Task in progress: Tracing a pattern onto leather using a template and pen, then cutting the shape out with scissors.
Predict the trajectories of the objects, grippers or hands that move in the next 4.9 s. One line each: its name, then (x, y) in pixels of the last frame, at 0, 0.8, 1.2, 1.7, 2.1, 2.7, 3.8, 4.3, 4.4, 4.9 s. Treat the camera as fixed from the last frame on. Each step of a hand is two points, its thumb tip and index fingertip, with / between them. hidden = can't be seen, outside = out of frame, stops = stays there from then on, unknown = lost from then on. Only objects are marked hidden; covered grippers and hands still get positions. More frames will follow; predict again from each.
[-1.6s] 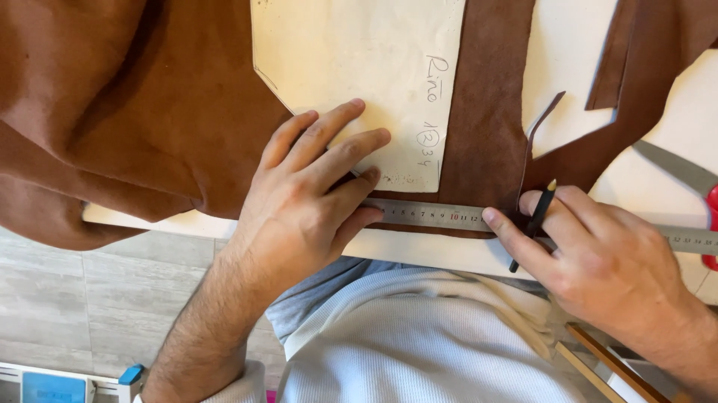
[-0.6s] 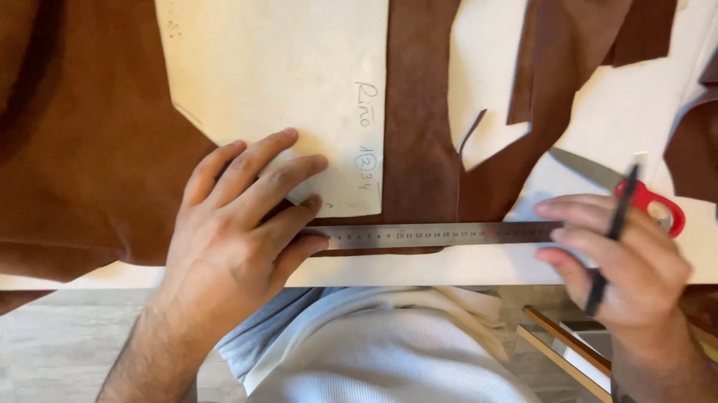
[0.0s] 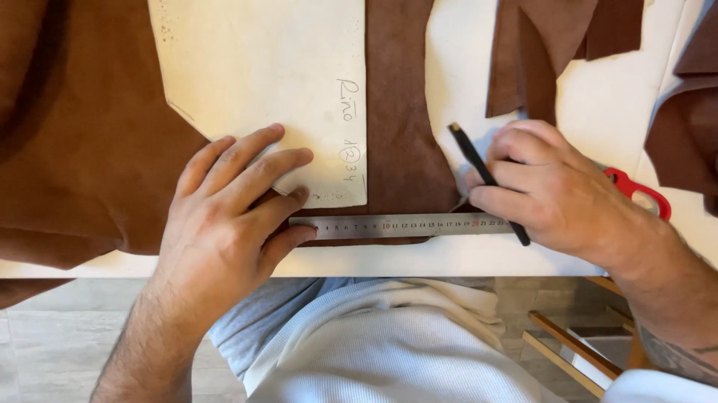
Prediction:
steel ruler: (471, 225) (474, 243) (492, 208) (483, 198) (475, 200) (465, 214) (460, 198) (463, 223) (463, 222) (461, 217)
black pen: (489, 184) (580, 249) (633, 197) (534, 246) (555, 203) (545, 228) (595, 227) (589, 241) stops
narrow brown leather strip of the hide: (536, 101) (504, 224) (518, 243) (499, 247) (453, 284) stops
left hand: (317, 218)/(296, 207) (318, 220)/(296, 207) (315, 220)/(299, 208) (319, 214)/(301, 208) (317, 218)/(299, 207) (304, 205)/(298, 199) stops
right hand: (475, 179)/(476, 190) (523, 253)/(558, 266) (552, 208)/(589, 222) (482, 256)/(508, 257) (497, 219)/(534, 227) (487, 225)/(514, 240) (521, 204)/(558, 219) (526, 237)/(554, 251) (525, 236)/(553, 252) (531, 227)/(552, 252)

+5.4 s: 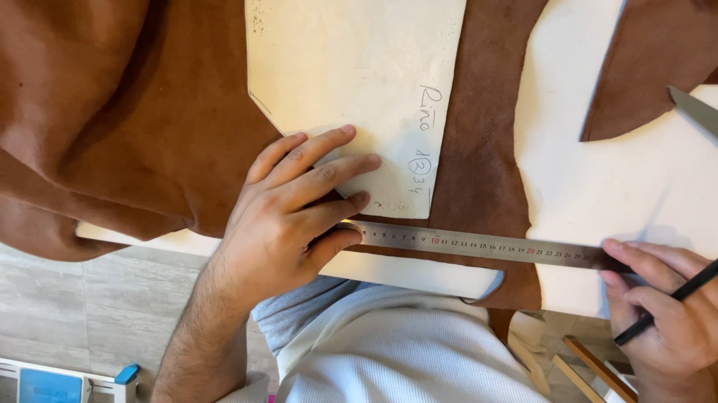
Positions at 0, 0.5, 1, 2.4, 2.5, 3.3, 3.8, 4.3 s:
steel ruler: (531, 251) (531, 253) (526, 254) (457, 239) (490, 243) (534, 249) stops
black pen: (673, 299) (678, 299) (608, 300) (524, 274) (553, 283) (632, 294) stops
right hand: (607, 269)/(630, 302) (609, 271)/(627, 298) (626, 343)/(572, 277) (489, 265)/(484, 239) (499, 273)/(514, 252) (579, 261)/(592, 258) stops

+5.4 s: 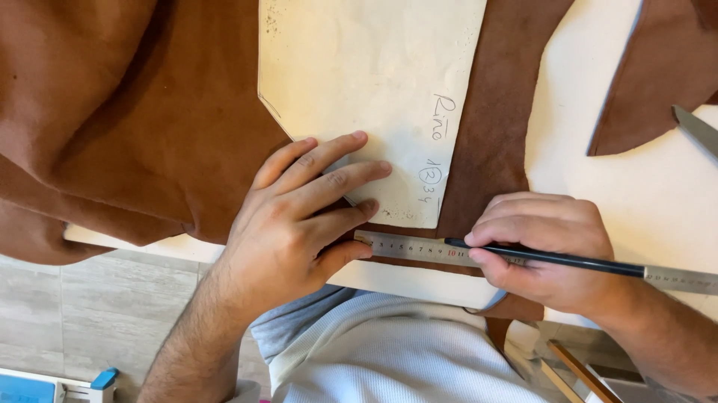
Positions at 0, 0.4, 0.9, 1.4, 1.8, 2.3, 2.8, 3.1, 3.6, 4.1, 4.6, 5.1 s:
steel ruler: (449, 253) (436, 253) (367, 250) (371, 253) (544, 274) (539, 300) (396, 288) (388, 293) (406, 294) (402, 291) (397, 287) (375, 264)
black pen: (544, 256) (533, 263) (430, 262) (451, 265) (685, 310) (688, 331) (504, 317) (500, 342) (501, 356) (496, 354) (495, 352) (479, 357)
left hand: (382, 238)/(366, 218) (380, 243)/(367, 217) (372, 240)/(360, 223) (371, 249)/(363, 225) (370, 258)/(363, 233) (360, 226)/(377, 207) (313, 303)/(263, 226) (266, 217)/(166, 132) (280, 203)/(282, 185) (283, 198)/(281, 180) stops
right hand: (467, 247)/(473, 243) (456, 246)/(463, 247) (369, 252)/(370, 249) (390, 257)/(394, 250) (619, 297)/(653, 268) (641, 313)/(639, 304) (476, 343)/(487, 317) (471, 360)/(479, 332) (473, 368)/(482, 344) (463, 365)/(477, 342) (461, 364)/(474, 338) (446, 354)/(460, 333)

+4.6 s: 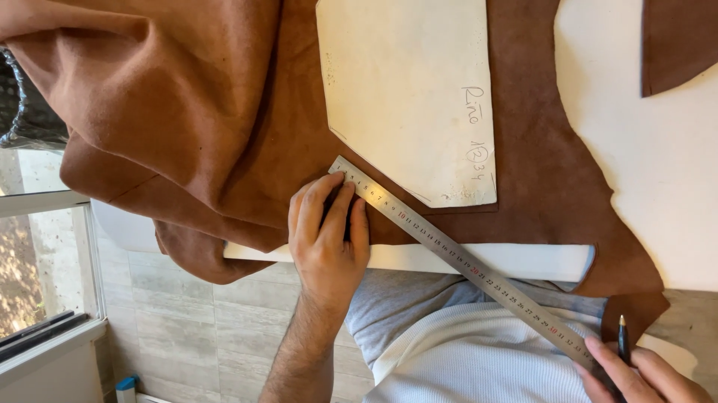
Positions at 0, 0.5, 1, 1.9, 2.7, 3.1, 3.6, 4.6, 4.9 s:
steel ruler: (475, 272) (446, 249) (457, 254) (456, 257) (456, 257) (456, 255) (453, 255) (447, 251) (447, 251)
black pen: (624, 349) (593, 346) (607, 349) (599, 347) (600, 342) (600, 341) (598, 346) (592, 342) (592, 343)
right hand: (584, 369)/(590, 334) (553, 348)/(562, 320) (563, 357)/(575, 328) (565, 354)/(570, 328) (564, 357)/(572, 331) (564, 351)/(572, 329) (566, 356)/(570, 328) (558, 353)/(561, 322) (559, 351)/(560, 324)

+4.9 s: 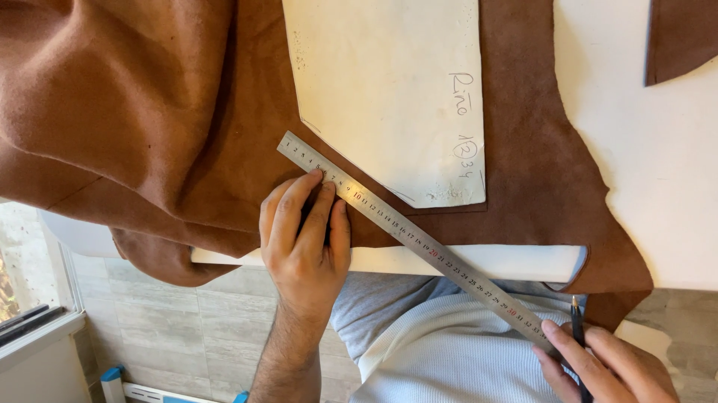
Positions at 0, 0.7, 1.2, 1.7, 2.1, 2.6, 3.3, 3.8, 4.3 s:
steel ruler: (433, 253) (434, 254) (433, 253) (432, 254) (425, 256) (409, 251) (405, 251) (389, 251) (391, 254)
black pen: (579, 341) (581, 341) (577, 339) (530, 300) (473, 252) (476, 248) (432, 225) (332, 149) (428, 144)
left hand: (333, 197)/(332, 184) (334, 195)/(333, 183) (360, 203)/(333, 185) (371, 206)/(332, 191) (369, 205)/(329, 200) (360, 204)/(328, 196) (360, 203)/(328, 196) (349, 205)/(324, 200) (346, 207)/(323, 200)

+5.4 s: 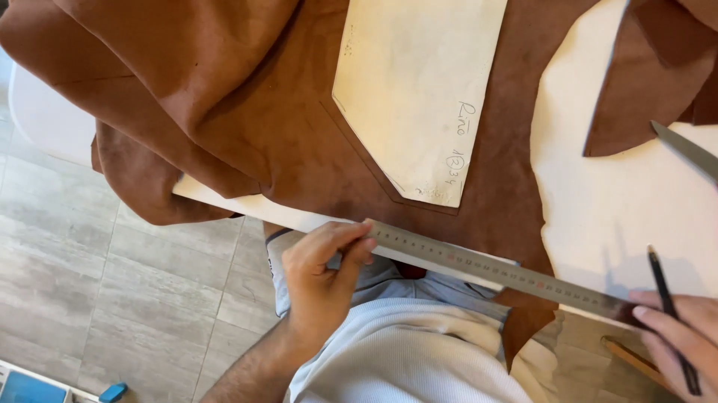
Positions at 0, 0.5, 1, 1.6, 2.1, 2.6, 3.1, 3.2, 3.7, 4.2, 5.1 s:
steel ruler: (533, 282) (560, 245) (555, 263) (562, 259) (685, 27) outside outside (628, 1) outside outside outside
black pen: (671, 316) (683, 302) (693, 291) (698, 290) outside outside outside outside outside outside outside
left hand: (369, 236)/(368, 229) (409, 222)/(398, 210) (410, 220)/(401, 208) (418, 228)/(405, 211) (470, 126)/(445, 100) outside outside outside outside outside outside

